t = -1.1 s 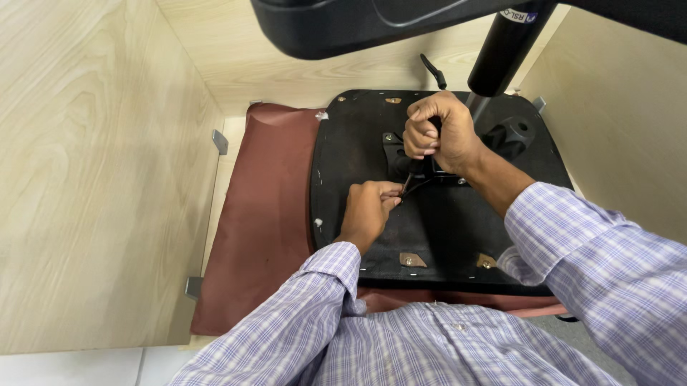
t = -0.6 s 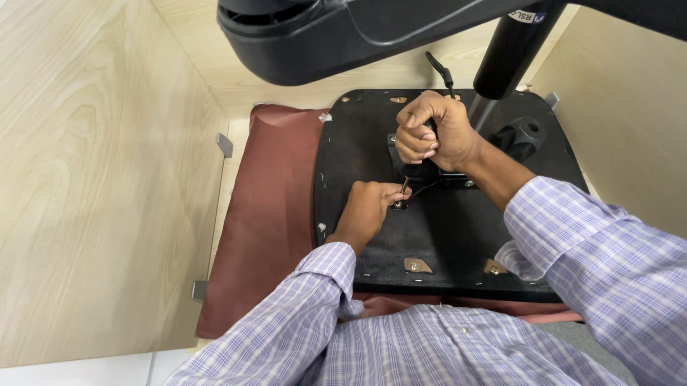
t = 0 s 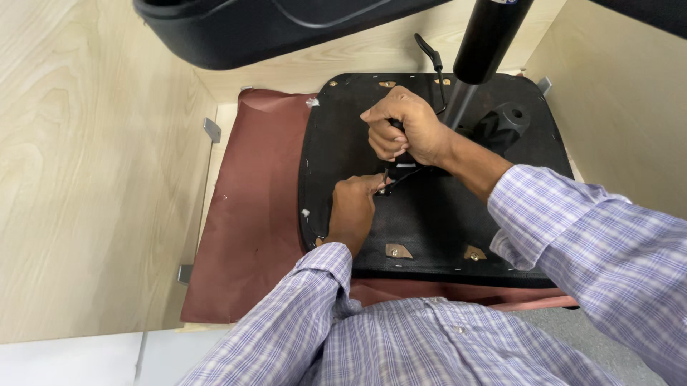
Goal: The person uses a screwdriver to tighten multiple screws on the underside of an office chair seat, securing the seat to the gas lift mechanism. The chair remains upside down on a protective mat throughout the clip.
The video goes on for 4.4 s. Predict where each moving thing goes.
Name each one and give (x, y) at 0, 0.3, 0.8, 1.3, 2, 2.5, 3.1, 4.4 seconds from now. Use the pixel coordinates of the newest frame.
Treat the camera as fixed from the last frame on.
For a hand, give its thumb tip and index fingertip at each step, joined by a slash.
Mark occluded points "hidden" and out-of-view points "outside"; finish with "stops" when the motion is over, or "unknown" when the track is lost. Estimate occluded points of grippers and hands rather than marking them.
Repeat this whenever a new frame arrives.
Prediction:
black-handled screwdriver: (392, 157) (401, 161) (393, 155) (392, 157) (402, 155) (405, 140) (419, 144) (459, 194)
left hand: (379, 179)/(388, 176) (384, 175)/(390, 170) (401, 174)/(393, 172) (398, 177)/(394, 174) (400, 176)/(400, 164) (402, 167)/(404, 164) (405, 177)/(409, 169) (350, 185)/(356, 175)
right hand: (373, 110)/(411, 135) (403, 93)/(421, 127) (373, 96)/(389, 131) (392, 85)/(405, 120) (401, 80)/(419, 114) (378, 94)/(393, 121) (421, 133)/(417, 123) (494, 196)/(499, 168)

